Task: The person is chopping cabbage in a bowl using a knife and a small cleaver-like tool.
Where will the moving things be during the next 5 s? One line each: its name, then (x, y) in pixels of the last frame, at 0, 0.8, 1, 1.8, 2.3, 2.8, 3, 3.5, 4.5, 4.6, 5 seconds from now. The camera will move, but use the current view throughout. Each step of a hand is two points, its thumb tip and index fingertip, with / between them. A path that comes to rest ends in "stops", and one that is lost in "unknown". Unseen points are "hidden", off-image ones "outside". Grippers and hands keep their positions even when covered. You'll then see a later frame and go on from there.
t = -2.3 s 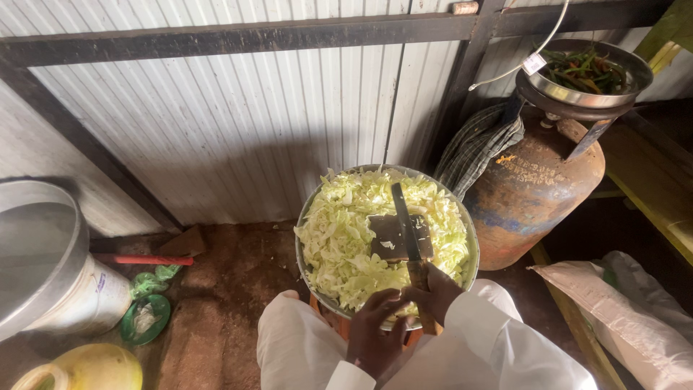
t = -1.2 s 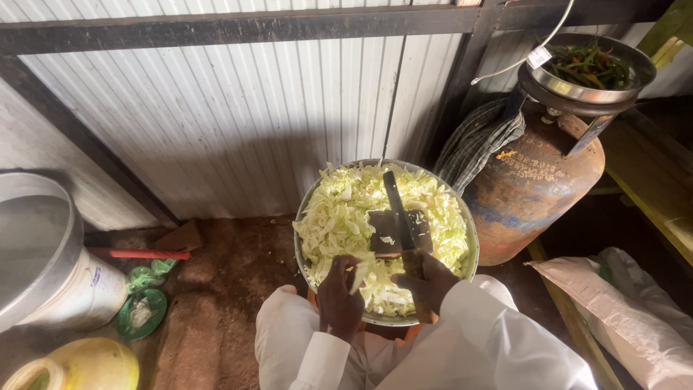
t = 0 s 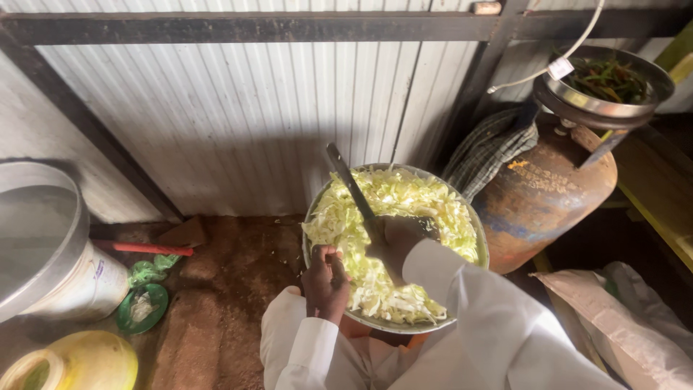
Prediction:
knife with dark blade and wooden handle: (365, 208) (347, 167) (345, 168) (390, 217) (402, 226) (425, 248) (441, 258) (452, 279) (473, 286) (475, 286) (484, 289)
left hand: (336, 258)/(335, 251) (328, 237)/(330, 230) (328, 237)/(333, 232) (349, 231)/(349, 227) (351, 236)/(349, 231) (351, 230)/(348, 225) (356, 219)/(355, 216) (355, 203)/(359, 197) (343, 212)/(353, 202) (345, 216)/(355, 205) (379, 216)/(393, 196)
right hand: (365, 251)/(371, 238) (359, 204)/(366, 188) (359, 207)/(367, 191) (385, 260)/(390, 254) (397, 271)/(400, 260) (418, 296)/(421, 286) (433, 307)/(435, 294) (446, 325)/(445, 310) unknown

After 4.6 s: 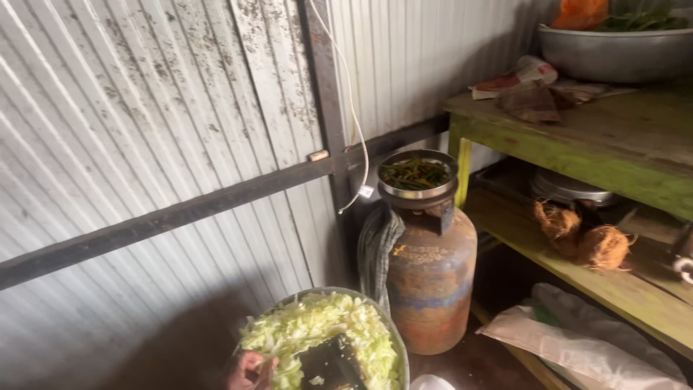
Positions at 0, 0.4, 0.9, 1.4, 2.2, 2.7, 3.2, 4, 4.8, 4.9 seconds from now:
knife with dark blade and wooden handle: (381, 377) (388, 376) (391, 354) (358, 327) (397, 355) (396, 331) (383, 291) (408, 305) (409, 325) (409, 329)
left hand: (255, 363)/(263, 347) (270, 354)/(275, 330) (299, 378)/(301, 365) (303, 374)/(304, 360) (206, 372)/(203, 359) outside/(223, 376) outside outside outside outside
right hand: (386, 389)/(390, 383) outside (393, 375)/(399, 373) (365, 341)/(369, 345) outside/(410, 364) (399, 372)/(412, 345) (388, 319)/(398, 297) (410, 344)/(425, 324) (404, 364)/(414, 347) (406, 370)/(415, 352)

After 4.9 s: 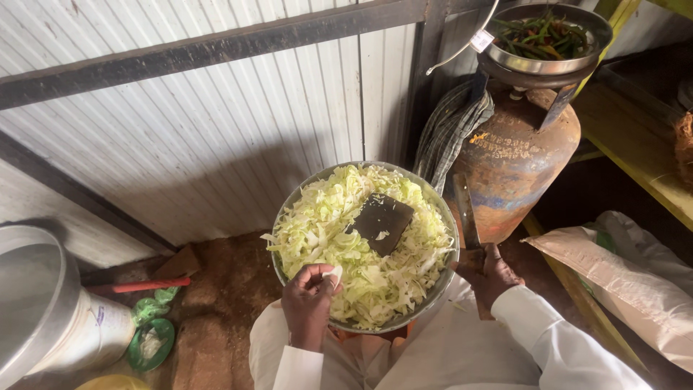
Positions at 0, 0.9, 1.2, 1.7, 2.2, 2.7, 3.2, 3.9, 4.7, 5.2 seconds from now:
knife with dark blade and wooden handle: (470, 233) (433, 274) (430, 272) (408, 262) (399, 259) (403, 261) (395, 249) (411, 276) (465, 277) (467, 288)
small pale cabbage piece: (334, 276) (369, 241) (381, 225) (378, 228) (377, 236) (376, 230) (374, 231) (370, 234) hidden hidden
left hand: (333, 277)/(331, 269) (358, 238)/(363, 232) (372, 224)/(374, 218) (366, 231)/(371, 221) (369, 236)/(371, 231) (367, 240)/(369, 233) (369, 243)/(372, 239) (355, 234)/(359, 231) (374, 250)/(375, 247) (332, 250)/(330, 243)
right hand: (456, 270)/(469, 256) (431, 303)/(433, 299) (430, 306)/(433, 297) (412, 294)/(418, 283) (406, 292)/(414, 284) (426, 306)/(426, 285) (413, 285)/(419, 264) (425, 315)/(435, 301) (473, 319)/(478, 308) (472, 326)/(479, 324)

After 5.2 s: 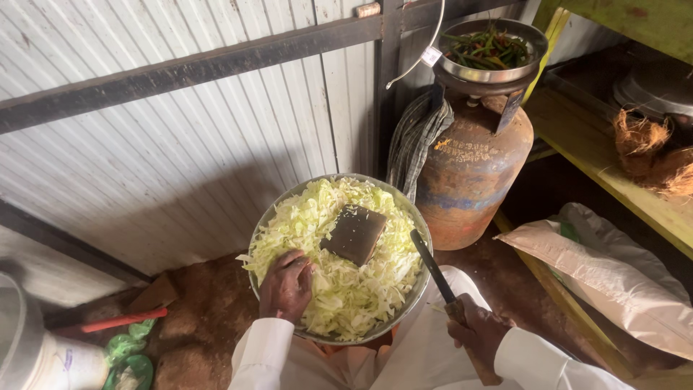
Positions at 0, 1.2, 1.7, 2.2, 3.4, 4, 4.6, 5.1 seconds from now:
knife with dark blade and wooden handle: (443, 287) (445, 294) (433, 283) (410, 232) (411, 232) (408, 235) stops
left hand: (309, 263)/(307, 256) (316, 287)/(317, 282) (318, 286)/(321, 276) (314, 294)/(312, 284) (322, 291)/(323, 275) (229, 280)/(227, 266) (287, 258)/(259, 254) (274, 250)/(253, 246)
right hand: (451, 323)/(457, 320) (455, 336)/(458, 329) (439, 327)/(448, 316) (408, 253)/(423, 241) (407, 249)/(424, 232) (404, 244)/(422, 229) (406, 245)/(425, 233) (405, 247)/(423, 235)

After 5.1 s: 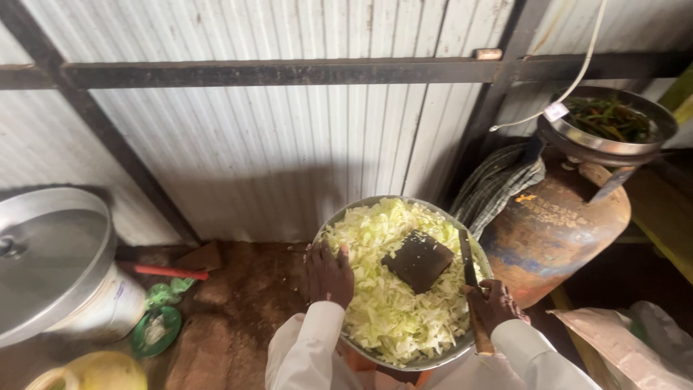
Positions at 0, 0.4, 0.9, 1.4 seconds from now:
metal bowl of shredded cabbage: (402, 282) (403, 279) (410, 276) (412, 272)
left hand: (344, 249)/(325, 239) (352, 257)/(336, 243) (360, 240)/(347, 217) (423, 217)/(424, 198)

